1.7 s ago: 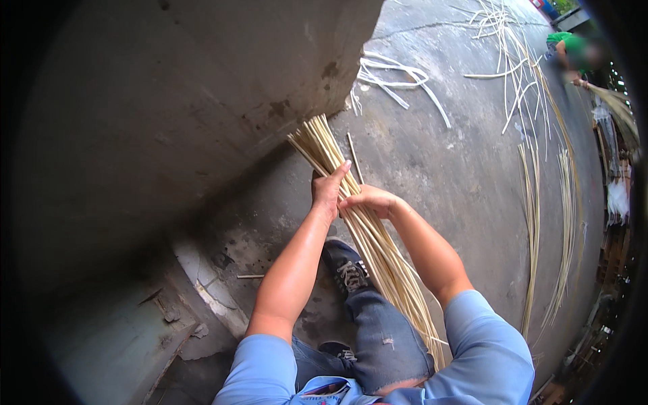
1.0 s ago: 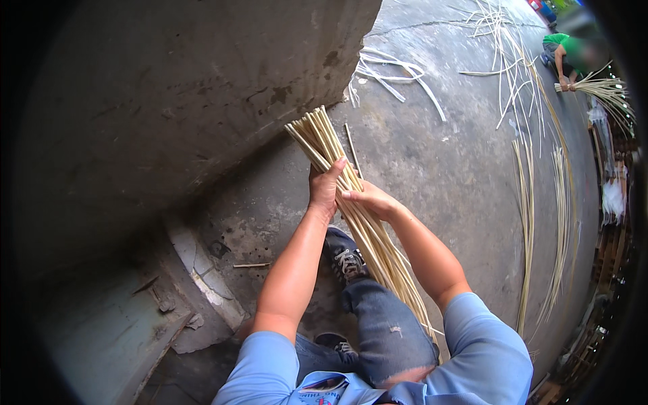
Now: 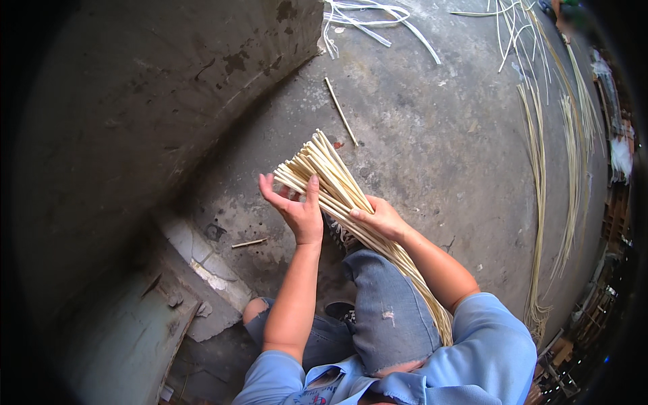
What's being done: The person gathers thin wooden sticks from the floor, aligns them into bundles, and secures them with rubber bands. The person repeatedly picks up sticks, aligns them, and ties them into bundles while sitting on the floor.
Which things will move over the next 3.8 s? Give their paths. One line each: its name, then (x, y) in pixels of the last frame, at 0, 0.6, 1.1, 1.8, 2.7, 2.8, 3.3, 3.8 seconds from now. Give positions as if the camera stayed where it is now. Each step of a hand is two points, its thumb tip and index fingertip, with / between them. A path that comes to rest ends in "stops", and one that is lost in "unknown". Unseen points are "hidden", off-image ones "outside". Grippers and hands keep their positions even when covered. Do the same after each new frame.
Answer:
left hand: (317, 178)/(272, 170) (320, 179)/(313, 176) (300, 152)/(290, 154) (309, 203)/(306, 177) (347, 188)/(338, 171) (352, 193)/(343, 177) (354, 185)/(348, 174) (357, 181)/(347, 172)
right hand: (349, 210)/(349, 205) (354, 202)/(355, 210) (354, 202)/(351, 206) (354, 199)/(344, 205) (351, 221)/(349, 208) (354, 220)/(347, 210) (359, 207)/(350, 193) (359, 204)/(366, 194)

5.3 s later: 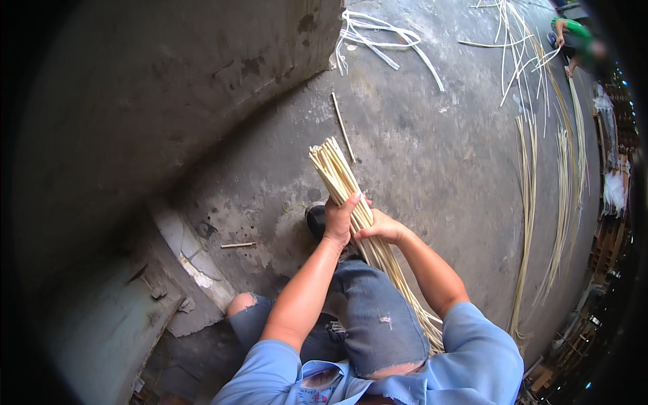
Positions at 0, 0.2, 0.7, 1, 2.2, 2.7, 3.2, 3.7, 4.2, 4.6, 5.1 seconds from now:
bundle of long thin wooden sticks: (379, 253) (380, 261) (354, 218) (359, 215) (338, 191) (346, 190) (368, 239) (363, 214) (425, 274) (419, 280) (409, 273)
left hand: (359, 194)/(359, 188) (352, 201)/(349, 194) (331, 151)/(335, 154) (327, 148)/(329, 147) (293, 80)/(301, 91) (327, 147)/(330, 145) (344, 192)/(349, 188) (340, 154)/(346, 155) (409, 231)/(403, 214) (412, 250)/(408, 244) (370, 219)/(364, 197)
right hand: (355, 237)/(351, 225) (349, 247)/(348, 230) (328, 192)/(323, 185) (323, 186)/(315, 174) (283, 116)/(287, 126) (278, 111)/(283, 120) (319, 194)/(328, 179) (304, 158)/(316, 153) (366, 232)/(372, 197) (381, 245)/(375, 221) (362, 253)/(354, 228)

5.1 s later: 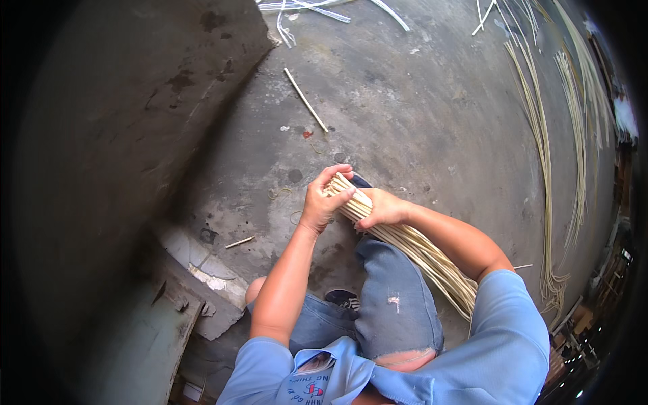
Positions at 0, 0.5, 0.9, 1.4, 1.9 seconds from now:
bundle of long thin wooden sticks: (410, 243) (422, 262) (417, 255) stops
left hand: (353, 191)/(344, 168) (352, 183)/(347, 175) (347, 191)/(344, 181) (348, 192)/(339, 172) (347, 190)/(343, 171)
right hand: (356, 228)/(345, 202) (353, 227)/(361, 199) (349, 228)/(351, 204) (349, 226)/(356, 203) (348, 226)/(353, 194)

